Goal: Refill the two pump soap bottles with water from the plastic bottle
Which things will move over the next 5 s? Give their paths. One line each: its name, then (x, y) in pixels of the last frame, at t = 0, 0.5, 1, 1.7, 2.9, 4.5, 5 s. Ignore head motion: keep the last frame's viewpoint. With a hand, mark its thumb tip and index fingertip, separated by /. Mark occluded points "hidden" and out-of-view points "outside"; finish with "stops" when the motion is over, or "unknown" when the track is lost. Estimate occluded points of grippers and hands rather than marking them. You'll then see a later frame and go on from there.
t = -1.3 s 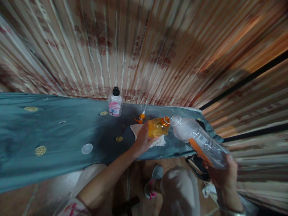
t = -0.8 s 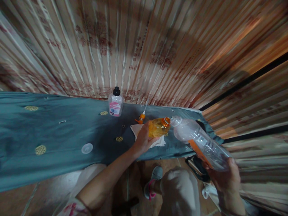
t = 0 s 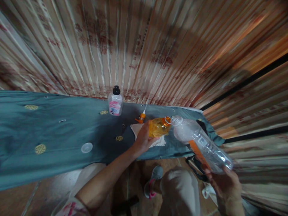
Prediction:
right hand: (219, 164)/(214, 154) (222, 163)/(214, 153) (226, 163)/(216, 153) (227, 163)/(220, 152) (226, 162)/(221, 152) (228, 161)/(221, 154) (229, 161)/(221, 153)

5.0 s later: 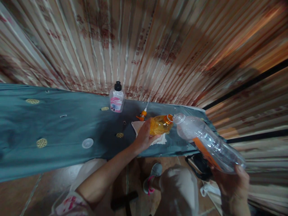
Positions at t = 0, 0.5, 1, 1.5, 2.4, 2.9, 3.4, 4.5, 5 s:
orange translucent soap bottle: (161, 125) (161, 125) (161, 124) (161, 125) (160, 125) (157, 122) (154, 119) stops
large clear plastic bottle with orange label: (209, 143) (209, 142) (209, 142) (209, 142) (204, 141) (192, 132) (188, 124) (197, 130) (196, 128)
right hand: (231, 161)/(224, 153) (231, 160)/(223, 151) (233, 160)/(223, 150) (231, 160)/(223, 149) (226, 160)/(217, 150) (214, 144)/(204, 139) (210, 130)/(199, 127) (222, 139)/(213, 133) (222, 138)/(210, 131)

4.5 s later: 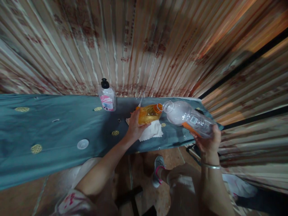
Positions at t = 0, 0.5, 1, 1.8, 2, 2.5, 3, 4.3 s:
large clear plastic bottle with orange label: (189, 119) (188, 117) (190, 117) (192, 117) (193, 117) (194, 118) stops
right hand: (213, 124)/(205, 120) (213, 123)/(203, 119) (208, 128)/(207, 120) (215, 127)/(211, 119) (216, 127)/(211, 118) (216, 128)/(213, 119) (217, 128)/(210, 120) (217, 129)/(214, 119)

